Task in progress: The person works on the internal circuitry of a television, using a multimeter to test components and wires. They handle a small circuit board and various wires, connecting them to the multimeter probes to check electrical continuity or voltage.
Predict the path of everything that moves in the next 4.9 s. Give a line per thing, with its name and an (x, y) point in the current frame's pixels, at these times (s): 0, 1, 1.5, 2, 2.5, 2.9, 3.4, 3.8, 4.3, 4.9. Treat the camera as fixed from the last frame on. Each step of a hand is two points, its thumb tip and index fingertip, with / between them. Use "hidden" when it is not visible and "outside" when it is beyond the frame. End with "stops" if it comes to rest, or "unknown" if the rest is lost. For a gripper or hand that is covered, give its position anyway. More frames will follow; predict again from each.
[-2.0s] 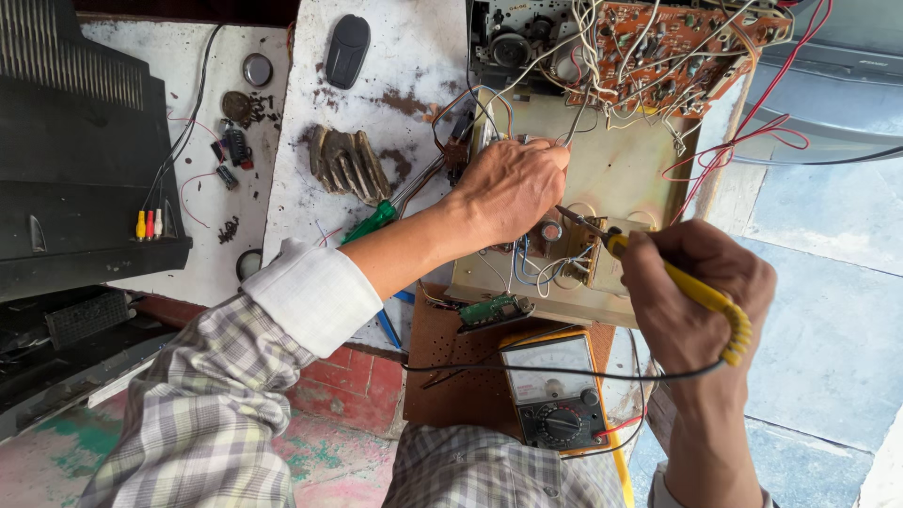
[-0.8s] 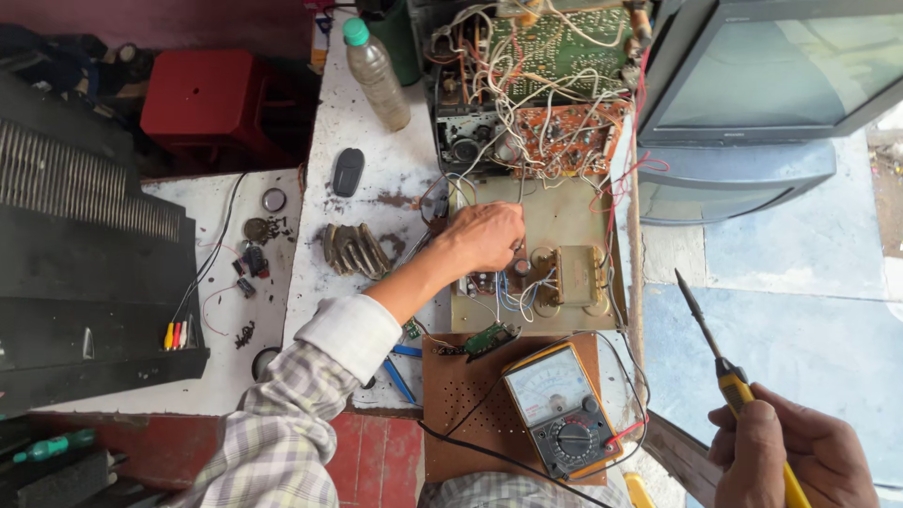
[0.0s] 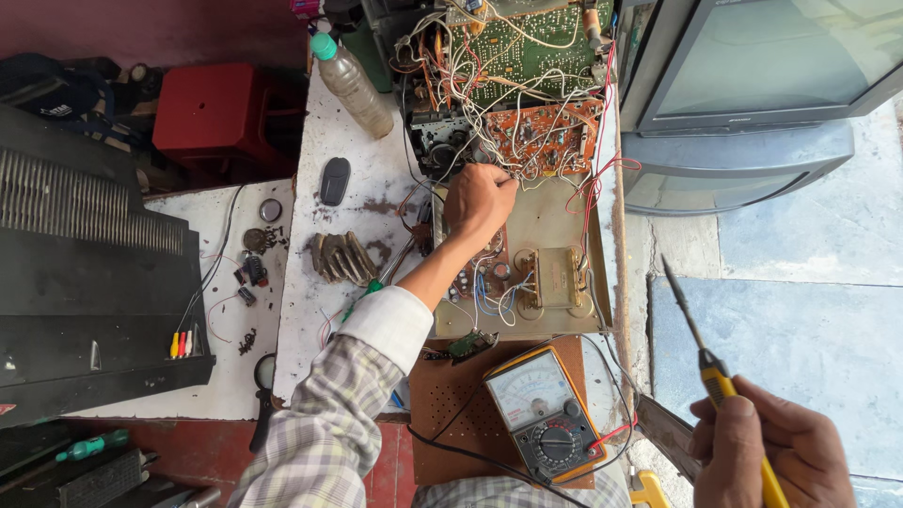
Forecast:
yellow soldering iron: (725, 398) (304, 470) (271, 375) (293, 352) (287, 360) stops
small green circuit board module: (470, 346) (470, 346) (470, 346) (469, 363) (467, 366) (484, 371) (502, 294) (537, 220) (544, 238) (545, 233)
left hand: (515, 181)/(511, 183) (317, 503)/(333, 469) (282, 385)/(269, 374) (306, 368)/(283, 352) (374, 393)/(384, 389) (445, 314)/(454, 328) (488, 245)/(497, 249) (534, 186)/(545, 189) (567, 208)/(562, 214) (574, 209)/(571, 209)
right hand: (745, 390)/(745, 399) (336, 490)/(304, 455) (421, 431)/(416, 412) (460, 395)/(454, 367) (466, 388)/(450, 377) (478, 391)/(468, 383) (492, 327)/(489, 318) (536, 265)/(527, 247) (631, 198)/(625, 197) (605, 172)/(600, 183)

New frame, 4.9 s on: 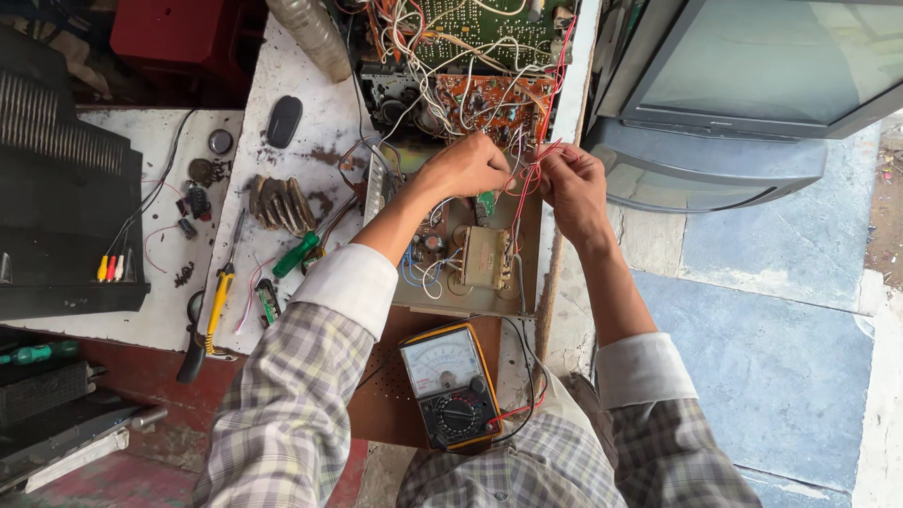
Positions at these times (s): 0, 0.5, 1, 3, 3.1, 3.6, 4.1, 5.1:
left hand: (508, 183)/(508, 183) (512, 178)/(508, 184) (509, 156)/(498, 166) (505, 152)/(489, 167) (506, 153)/(491, 167) (504, 154)/(493, 163) (497, 157)/(495, 164) (487, 161)/(489, 165)
right hand: (539, 150)/(535, 160) (546, 159)/(540, 161) (545, 172)/(541, 174) unknown

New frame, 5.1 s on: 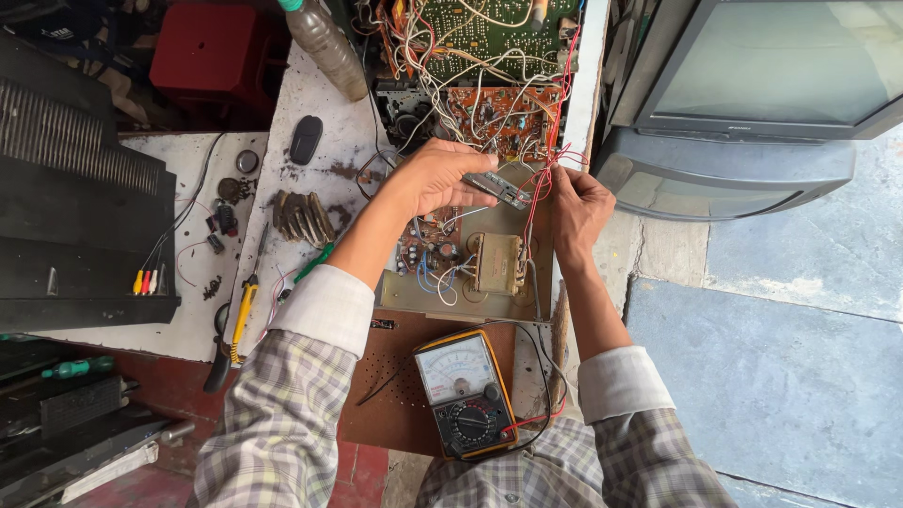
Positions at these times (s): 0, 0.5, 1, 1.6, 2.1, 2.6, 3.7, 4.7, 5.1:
small green circuit board module: (498, 188) (495, 185) (495, 176) (478, 180) (481, 180) (482, 180) (481, 179) (478, 175) (479, 171)
left hand: (492, 160)/(495, 165) (478, 189)/(489, 158) (480, 179)/(490, 148) (462, 184)/(480, 170) (466, 180)/(481, 159) (466, 178)/(473, 157) (465, 178)/(471, 153) (463, 171)/(467, 149) (465, 164)/(468, 142)

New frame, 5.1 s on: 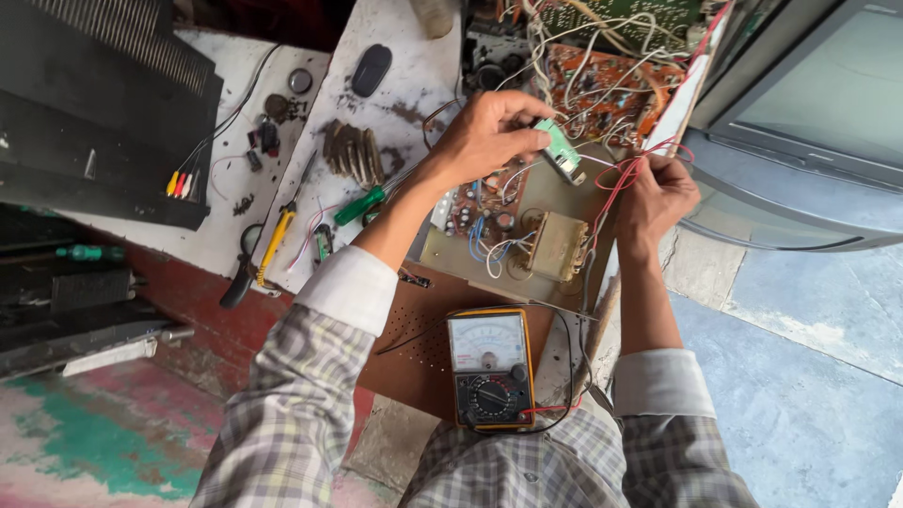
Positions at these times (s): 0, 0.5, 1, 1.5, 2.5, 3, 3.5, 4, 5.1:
small green circuit board module: (559, 150) (566, 139) (567, 134) (564, 136) (484, 173) (452, 202) (463, 201) (470, 192) (514, 158)
left hand: (547, 139)/(554, 115) (557, 129)/(562, 105) (562, 121)/(566, 96) (555, 124)/(559, 101) (457, 163)/(465, 143) (430, 193)/(443, 178) (442, 194)/(456, 175) (450, 183)/(462, 167) (496, 132)/(498, 144)
right hand: (641, 150)/(636, 160) (647, 150)/(642, 163) (648, 144)/(644, 164) (646, 143)/(640, 161) (727, 195)/(688, 207) (553, 148)/(552, 147) (584, 183)/(585, 179) (577, 184)/(588, 168) (537, 142)/(541, 147)

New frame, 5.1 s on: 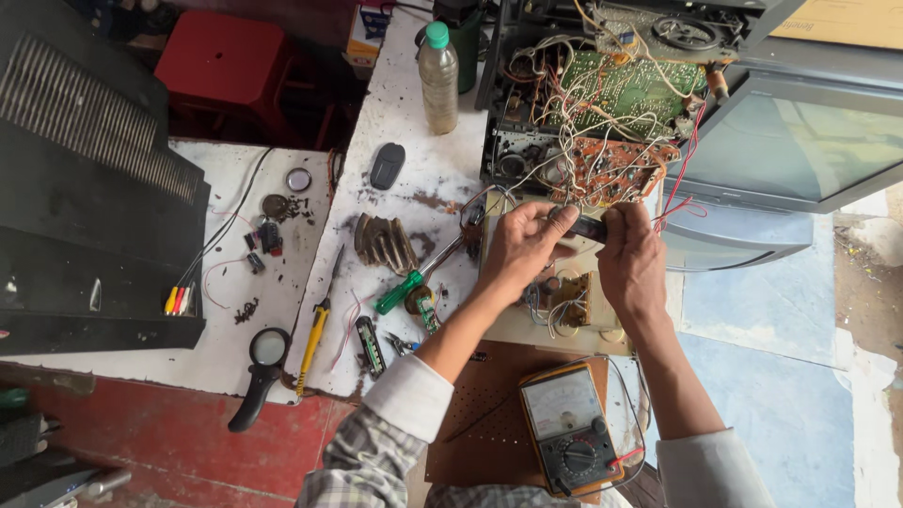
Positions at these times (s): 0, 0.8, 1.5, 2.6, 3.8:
small green circuit board module: (587, 227) (599, 225) (596, 209) (593, 199) (598, 201)
left hand: (569, 207)/(560, 216) (495, 198)/(490, 160) (498, 187)/(511, 157) (506, 181)/(523, 160) (502, 181)/(511, 179)
right hand: (614, 212)/(612, 216) (632, 225)/(626, 234) (634, 221)/(626, 228) (635, 220)/(625, 227) (638, 228)/(629, 231)

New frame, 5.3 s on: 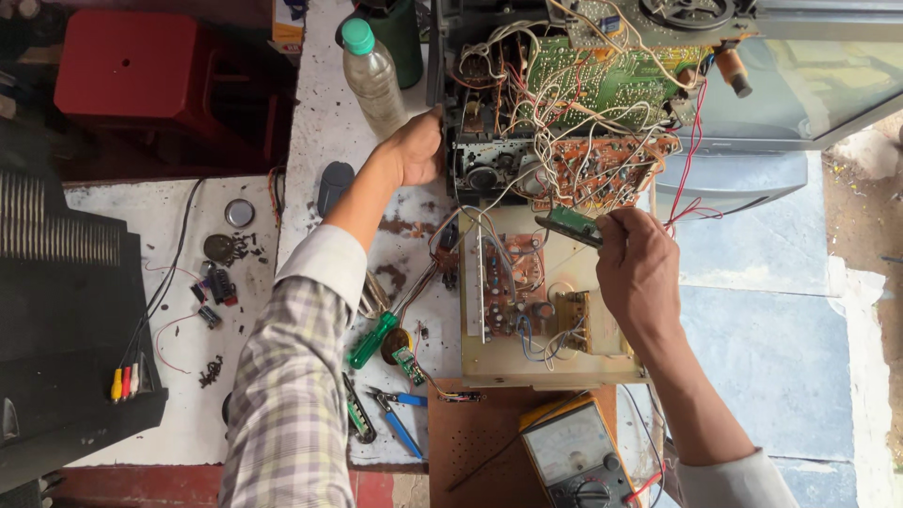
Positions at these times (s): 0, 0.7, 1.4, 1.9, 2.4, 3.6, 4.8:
open black device housing with circuit boards: (578, 92) (586, 93) (587, 89) (585, 98) (594, 112) (608, 104) (598, 112)
left hand: (465, 96)/(491, 121) (462, 142)/(481, 133) (451, 168)/(478, 136) (472, 138)/(480, 132) (488, 160)/(490, 160) (499, 134)/(498, 152) (489, 134)/(493, 151)
right hand: (602, 217)/(603, 222) (617, 213)/(613, 206) (666, 37)/outside (665, 83)/outside (692, 107)/(748, 22) (719, 98)/(760, 44) (698, 93)/(762, 25)

